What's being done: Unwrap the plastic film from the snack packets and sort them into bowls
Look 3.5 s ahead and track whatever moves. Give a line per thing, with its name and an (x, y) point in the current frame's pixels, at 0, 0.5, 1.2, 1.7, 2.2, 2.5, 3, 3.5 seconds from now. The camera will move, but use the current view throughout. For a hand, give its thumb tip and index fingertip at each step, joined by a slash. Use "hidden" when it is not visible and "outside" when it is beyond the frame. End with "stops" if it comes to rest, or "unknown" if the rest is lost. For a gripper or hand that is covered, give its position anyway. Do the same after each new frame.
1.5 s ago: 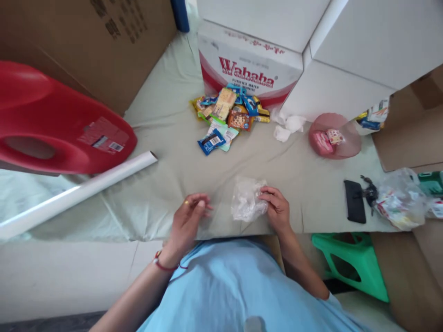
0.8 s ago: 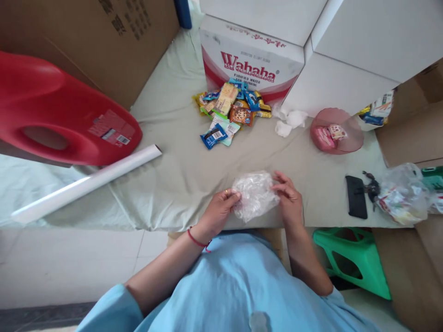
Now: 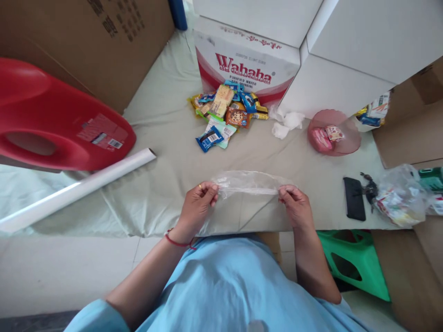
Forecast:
clear plastic film: (248, 184) (241, 188) (240, 179) (254, 175) (216, 189) (226, 194) (222, 189) (222, 189)
translucent pink bowl: (334, 133) (334, 133) (334, 133) (334, 133) (334, 133) (334, 133) (330, 132) (313, 134)
left hand: (220, 185)/(217, 191) (210, 180)/(205, 184) (237, 176)/(231, 173) (250, 193)/(244, 194) (182, 191)/(163, 188) (205, 189)/(208, 179) (203, 191)/(204, 175) (199, 196)/(204, 170)
right hand: (282, 190)/(279, 191) (281, 189)/(278, 193) (260, 213)/(255, 215) (263, 186)/(274, 171) (269, 185)/(265, 185) (245, 205)/(240, 193) (318, 155)/(317, 150) unknown

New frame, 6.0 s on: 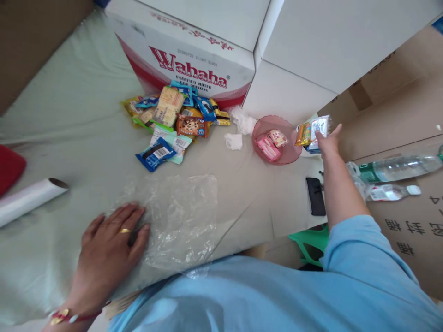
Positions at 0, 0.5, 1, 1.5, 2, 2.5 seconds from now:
white snack packet: (319, 129) (325, 132) (294, 178) (226, 203) (217, 196) (217, 194)
right hand: (317, 133)/(341, 126) (316, 136)/(318, 135) (300, 179)/(290, 173) (242, 201)/(234, 197) (223, 204)/(227, 193) (230, 204)/(227, 202)

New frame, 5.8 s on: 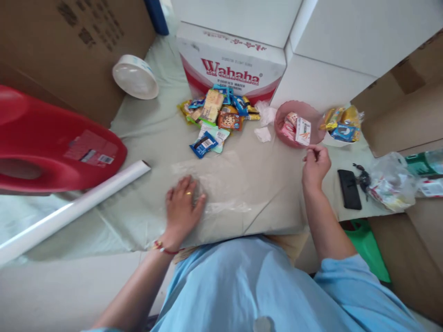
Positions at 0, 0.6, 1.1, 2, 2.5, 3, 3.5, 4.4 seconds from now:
clear plastic film: (220, 184) (223, 193) (232, 195) stops
white paper bowl with blue print: (135, 77) (135, 77) (135, 77) (135, 77) (135, 77) (135, 77) (132, 77) (128, 61)
left hand: (202, 195)/(199, 181) (204, 187)/(208, 186) (208, 202)/(210, 180) (158, 188)/(168, 176) (208, 189)/(211, 171) stops
right hand: (309, 147)/(306, 146) (253, 208)/(249, 191) (276, 222)/(265, 220) (242, 178)/(244, 162) (263, 179)/(262, 167) (196, 138)/(197, 144) (162, 101)/(167, 109) (148, 82)/(154, 91)

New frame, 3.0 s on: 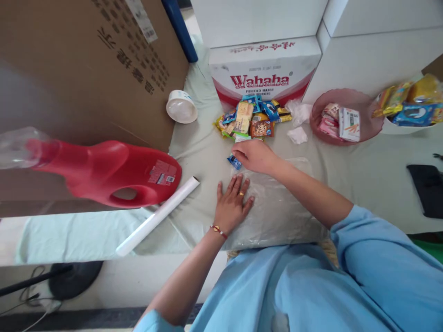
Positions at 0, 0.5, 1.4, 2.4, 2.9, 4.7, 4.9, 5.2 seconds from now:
white paper bowl with blue print: (182, 107) (180, 108) (175, 95) (293, 113) hidden outside hidden hidden
left hand: (251, 199)/(249, 181) (251, 199)/(249, 181) (251, 200)/(249, 182) (249, 196)/(247, 182) (247, 196)/(247, 181) (246, 188)/(246, 171) stops
right hand: (235, 152)/(235, 157) (202, 122)/(206, 128) (190, 109)/(195, 114) (308, 116)/(320, 115) unknown

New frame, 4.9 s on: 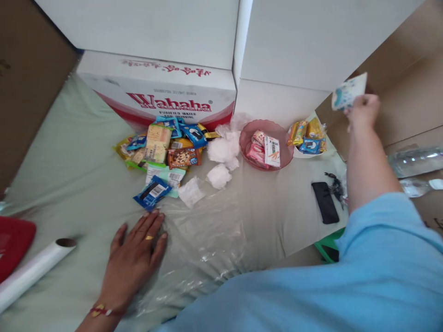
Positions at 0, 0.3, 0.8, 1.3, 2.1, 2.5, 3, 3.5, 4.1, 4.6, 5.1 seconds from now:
mint green snack packet: (168, 178) (168, 178) (168, 178) (168, 178) (202, 192) (192, 241) stops
dark blue snack packet: (152, 193) (152, 193) (152, 193) (152, 193) (152, 193) (152, 193) (152, 193) (152, 193) (162, 200) (173, 201) (230, 192)
pale yellow biscuit packet: (156, 145) (156, 145) (156, 145) (156, 145) (156, 145) (156, 145) (141, 176) (124, 192) stops
crumpled white plastic wad: (219, 176) (219, 176) (219, 176) (219, 168) (223, 178) (226, 184) stops

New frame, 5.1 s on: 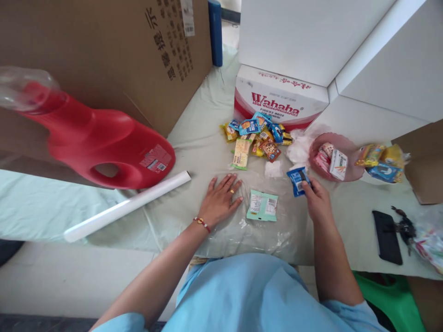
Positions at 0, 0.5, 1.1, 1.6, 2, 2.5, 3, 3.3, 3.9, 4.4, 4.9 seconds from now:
dark blue snack packet: (299, 180) (272, 185) (259, 166) stops
clear-wrapped pinkish snack: hidden hidden hidden hidden (252, 132) (250, 132) (277, 131) (260, 199) (258, 205) (251, 209) (258, 212)
light blue cracker packet: (250, 126) (250, 126) (250, 126) (246, 126) (215, 155) stops
light blue cracker packet: (262, 120) (262, 120) (262, 120) (259, 120) (244, 147) (257, 148) (268, 148) stops
left hand: (241, 198)/(242, 182) (241, 198)/(242, 182) (240, 197)/(242, 181) (240, 197)/(242, 181) (240, 197)/(241, 184) (240, 196)/(239, 182) (240, 196)/(240, 182) (241, 197)/(240, 181) (238, 203)/(239, 185) (234, 201)/(237, 185) (220, 209)/(226, 192)
right hand: (300, 182)/(297, 178) (279, 183)/(271, 181) (267, 140)/(263, 139) (256, 123)/(261, 118) (249, 153)/(244, 151) (248, 137)/(247, 129) (270, 131)/(270, 127) (257, 211)/(258, 190) (257, 219)/(254, 196) (249, 221)/(247, 202) (265, 230)/(263, 208)

